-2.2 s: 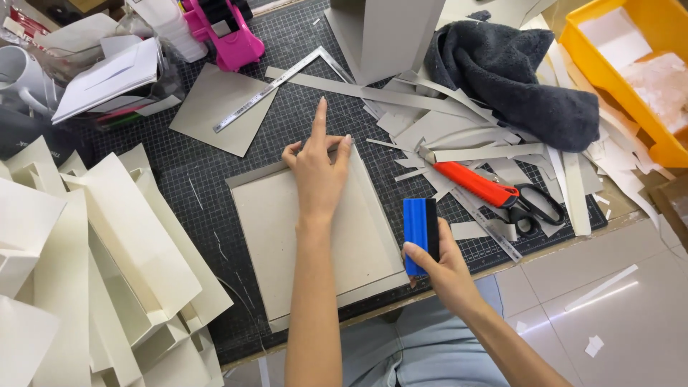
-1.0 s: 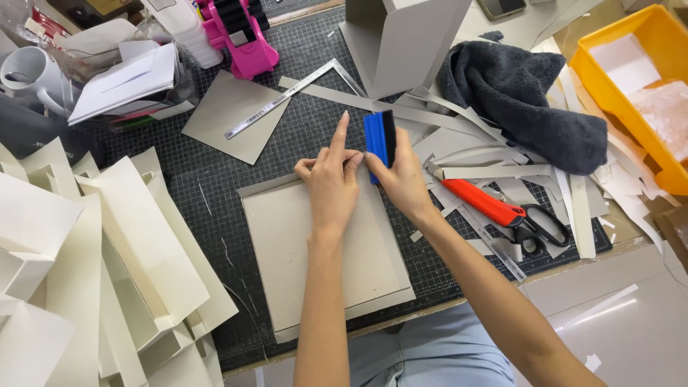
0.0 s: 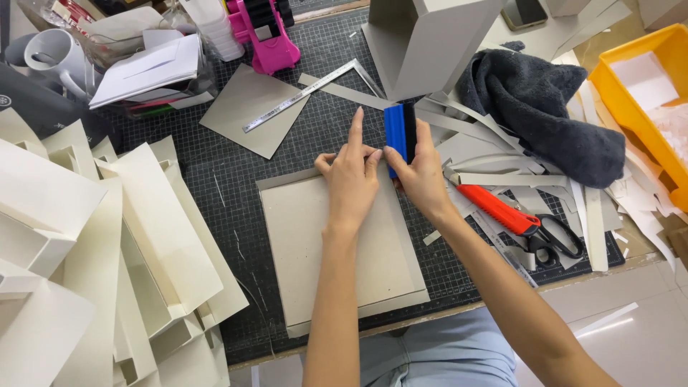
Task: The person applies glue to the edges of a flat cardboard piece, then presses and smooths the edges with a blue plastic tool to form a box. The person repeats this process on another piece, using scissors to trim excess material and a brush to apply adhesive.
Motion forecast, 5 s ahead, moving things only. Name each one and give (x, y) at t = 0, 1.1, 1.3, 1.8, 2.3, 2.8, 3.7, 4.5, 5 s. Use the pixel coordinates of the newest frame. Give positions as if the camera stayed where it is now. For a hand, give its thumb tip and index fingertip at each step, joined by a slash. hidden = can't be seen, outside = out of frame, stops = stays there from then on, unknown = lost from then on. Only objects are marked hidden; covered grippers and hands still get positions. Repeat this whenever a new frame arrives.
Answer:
blue plastic squeegee: (400, 134) (439, 172) (399, 210) (387, 156) (385, 157) (447, 249) (441, 265) stops
black-handled scissors: (541, 234) (541, 234) (541, 234) (541, 234) (541, 234) (541, 234) (555, 276) (480, 300) (476, 304)
left hand: (379, 153)/(359, 112) (378, 142)/(353, 110) (376, 141)/(355, 111) (367, 143)/(353, 115) (362, 145)/(346, 111) (381, 142)/(366, 111) (405, 303)/(399, 285) (395, 287)/(395, 284) (394, 287)/(395, 285)
right hand: (388, 147)/(401, 124) (450, 169)/(441, 160) (406, 212)/(411, 199) (388, 152)/(402, 152) (381, 159)/(389, 152) (441, 260)/(441, 244) (541, 295)/(560, 256) (487, 317)/(482, 296) (475, 321)/(478, 301)

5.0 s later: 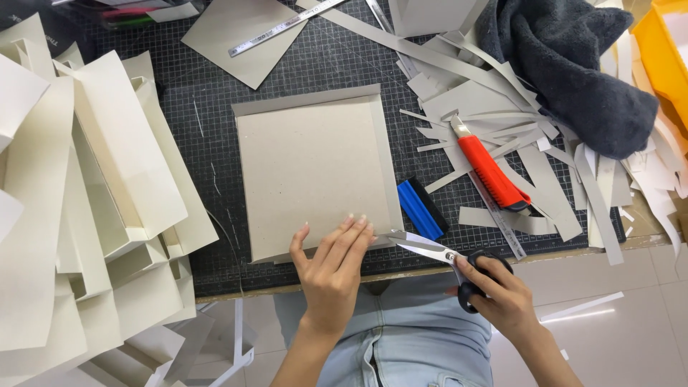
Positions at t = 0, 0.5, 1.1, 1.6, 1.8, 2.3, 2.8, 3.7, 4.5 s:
grey cardboard box with paper flaps: (317, 174) (317, 175) (315, 178) (299, 189) (299, 192) (303, 184) (319, 191) (271, 171) (333, 179)
black-handled scissors: (458, 261) (459, 262) (352, 213) (293, 215) (289, 219) (265, 204) (461, 107) (531, 233) (478, 264)
left hand: (372, 233)/(373, 230) (372, 234)/(374, 230) (371, 244)/(372, 237) (359, 243)/(361, 244) (360, 244)/(362, 246) (364, 243)/(366, 240) (383, 238)/(384, 251) (201, 191)/(203, 203) (383, 248)/(376, 247)
right hand: (456, 283)/(461, 261) (464, 282)/(465, 264) (432, 225)/(368, 201) (377, 183)/(311, 198) (371, 181)/(308, 200) (351, 182)/(279, 192) (498, 150)/(474, 102) (497, 257)/(521, 202) (460, 312)/(479, 257)

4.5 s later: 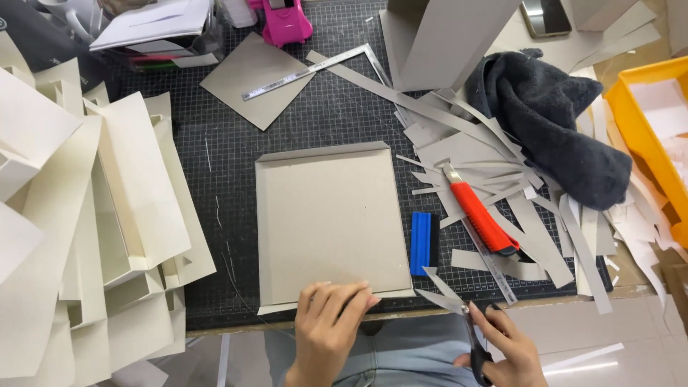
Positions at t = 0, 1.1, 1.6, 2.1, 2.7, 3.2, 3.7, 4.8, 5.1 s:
grey cardboard box with paper flaps: (331, 226) (331, 220) (330, 220) (314, 230) (268, 248) (268, 250) (282, 244) (333, 204) (336, 197)
black-handled scissors: (469, 314) (456, 305) (454, 307) (431, 281) (320, 254) (319, 254) (309, 254) (469, 248) (469, 248)
left hand: (377, 295)/(369, 293) (375, 279)/(364, 284) (374, 279)/(364, 283) (379, 292)/(382, 282) (373, 293)/(372, 287) (373, 290)/(371, 288) (376, 286)/(377, 281) (392, 274)/(424, 235) (401, 253)/(424, 229)
right hand: (452, 361)/(471, 305) (455, 325)/(456, 303) (446, 330)/(454, 305) (439, 336)/(426, 272) (391, 232)/(324, 243) (388, 219)/(324, 242) (378, 225)/(309, 240) outside outside

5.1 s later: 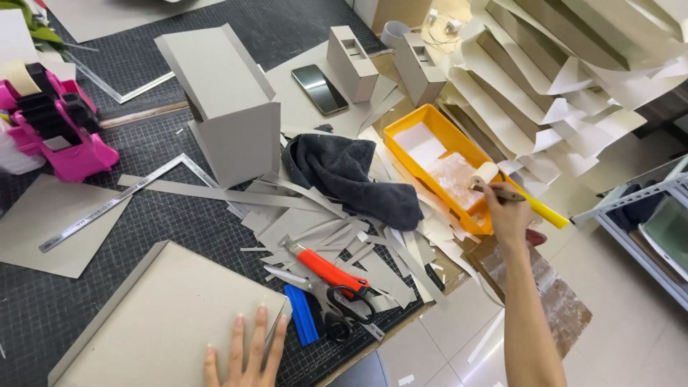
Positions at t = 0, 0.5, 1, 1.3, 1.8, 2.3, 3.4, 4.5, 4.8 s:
grey cardboard box with paper flaps: (172, 328) (161, 342) (168, 337) (174, 338) (172, 339) (175, 341) (185, 335) (175, 341) (176, 337)
long-handled glue brush: (501, 192) (478, 186) (405, 273) (323, 370) (320, 359) (346, 279) outside (346, 275) (334, 247)
left hand: (269, 347)/(281, 314) (268, 337)/(276, 299) outside outside outside outside outside outside outside
right hand: (488, 186)/(489, 187) (467, 181)/(468, 190) unknown

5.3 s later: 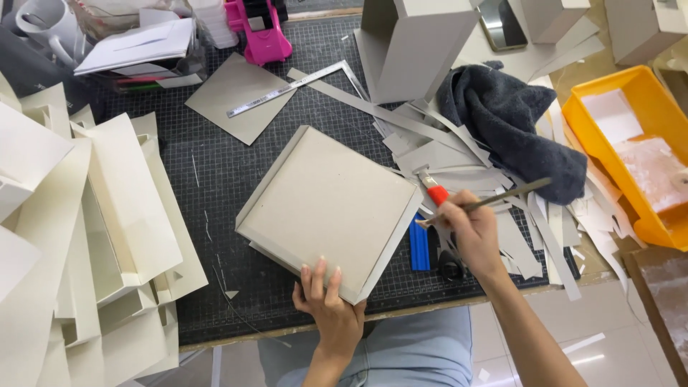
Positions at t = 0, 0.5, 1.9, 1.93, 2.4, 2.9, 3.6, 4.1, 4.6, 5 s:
grey cardboard box with paper flaps: (329, 213) (329, 213) (330, 207) (331, 207) (310, 205) (286, 207) (333, 205) stops
long-handled glue brush: (484, 202) (469, 226) (503, 155) (516, 154) outside outside (508, 248) (460, 289) (463, 235) (445, 288)
left hand: (365, 299)/(339, 271) (368, 298)/(342, 272) (339, 270)/(326, 247) (328, 248)/(314, 232) (267, 162)/(249, 188) (301, 254)/(321, 265) (377, 292)/(351, 258) (365, 302)/(339, 259) (369, 298)/(337, 261) (375, 284)/(342, 264)
right hand: (445, 199)/(444, 214) (430, 218)/(427, 229) (472, 157)/(469, 168) (488, 151)/(486, 158) (684, 164)/(684, 160) (680, 159)/(669, 170) (486, 240)/(481, 240) (417, 269)/(414, 272) (428, 222)/(427, 232) (411, 270)/(406, 278)

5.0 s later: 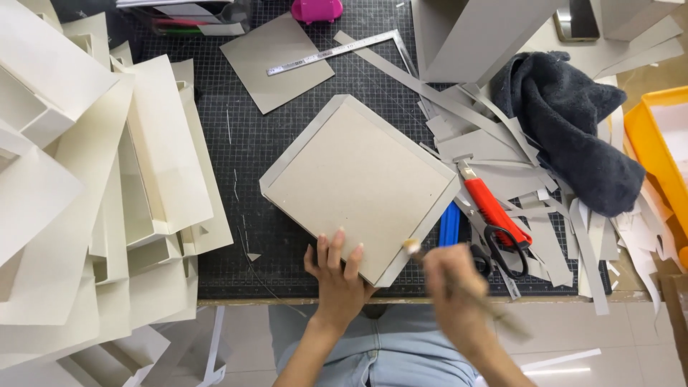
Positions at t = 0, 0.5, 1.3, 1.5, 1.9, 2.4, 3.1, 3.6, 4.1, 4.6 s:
long-handled glue brush: (468, 290) (469, 263) (519, 203) (513, 215) (544, 172) (465, 263) (505, 189) (447, 294) (637, 277) (477, 318)
left hand: (390, 274)/(360, 250) (386, 281)/(359, 248) (380, 287)/(355, 254) (380, 289)/(355, 254) (381, 289)/(354, 254) (382, 287)/(356, 253) (384, 287)/(359, 250) (379, 278)/(364, 246) (378, 276)/(369, 246) (401, 261)/(387, 237)
right hand: (434, 266)/(427, 274) (426, 259)/(420, 272) (484, 184)/(478, 188) (477, 207)/(469, 223) (497, 166)/(489, 177) (431, 255)/(433, 272) (470, 192)/(467, 201) (429, 289)/(425, 295) (570, 233)/(555, 233) (453, 296)/(444, 289)

